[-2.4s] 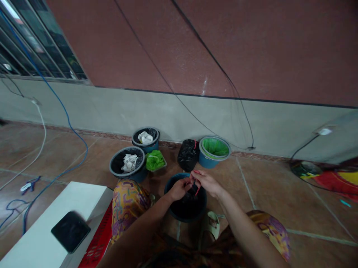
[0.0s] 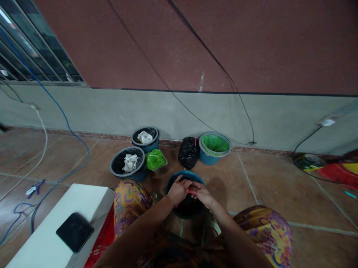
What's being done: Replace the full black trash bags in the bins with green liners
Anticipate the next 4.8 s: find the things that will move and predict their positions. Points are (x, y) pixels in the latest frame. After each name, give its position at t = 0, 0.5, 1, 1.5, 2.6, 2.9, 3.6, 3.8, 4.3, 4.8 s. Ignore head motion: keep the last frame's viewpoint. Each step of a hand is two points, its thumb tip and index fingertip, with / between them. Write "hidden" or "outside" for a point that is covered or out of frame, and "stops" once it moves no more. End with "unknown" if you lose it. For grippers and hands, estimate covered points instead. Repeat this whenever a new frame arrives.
left hand: (190, 190)/(192, 189) (185, 190)/(187, 193) (182, 189)/(180, 195) (190, 189)/(188, 189) (189, 189)/(187, 188) (187, 192)/(188, 192) (185, 190)/(187, 187) (186, 192)/(186, 193) (184, 195)/(183, 197) (181, 196)/(180, 200)
right hand: (189, 190)/(187, 187) (192, 188)/(189, 190) (198, 186)/(196, 188) (193, 188)/(193, 193) (189, 191)/(188, 193) (192, 191)/(189, 190) (186, 190)/(184, 191) (186, 192)/(186, 194) (192, 193)/(189, 196) (195, 194)/(193, 195)

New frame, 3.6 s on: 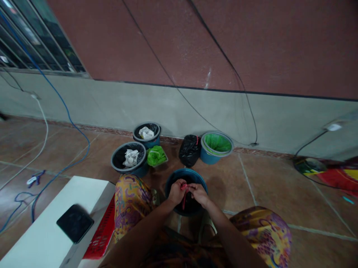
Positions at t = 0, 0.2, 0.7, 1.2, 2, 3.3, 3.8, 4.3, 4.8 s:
black trash bag with red drawstring: (188, 200) (188, 200) (187, 200) (187, 200) (188, 187) (180, 150) (178, 154) (175, 151) (175, 151)
green plastic liner: (157, 155) (157, 155) (157, 155) (157, 155) (157, 155) (157, 155) (157, 154) (157, 152) (158, 138)
left hand: (186, 187)/(188, 185) (186, 189)/(186, 190) (184, 192)/(183, 194) (181, 193)/(180, 197) (184, 175)/(188, 171) (156, 157)/(156, 156) unknown
right hand: (187, 188)/(185, 188) (187, 189)/(186, 191) (192, 190)/(189, 193) (195, 192)/(193, 192) (189, 163)/(185, 162) (180, 138)/(181, 138) (184, 152)/(185, 149) (182, 148)/(183, 146) (168, 138)/(170, 137)

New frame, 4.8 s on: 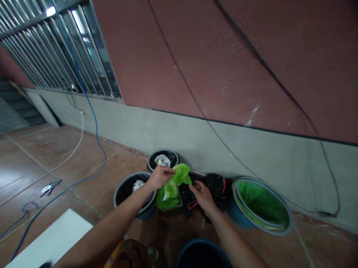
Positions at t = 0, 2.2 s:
green plastic liner: (177, 181) outside
left hand: (172, 175)/(176, 175) (168, 255)/(179, 240)
right hand: (190, 186)/(193, 182) outside

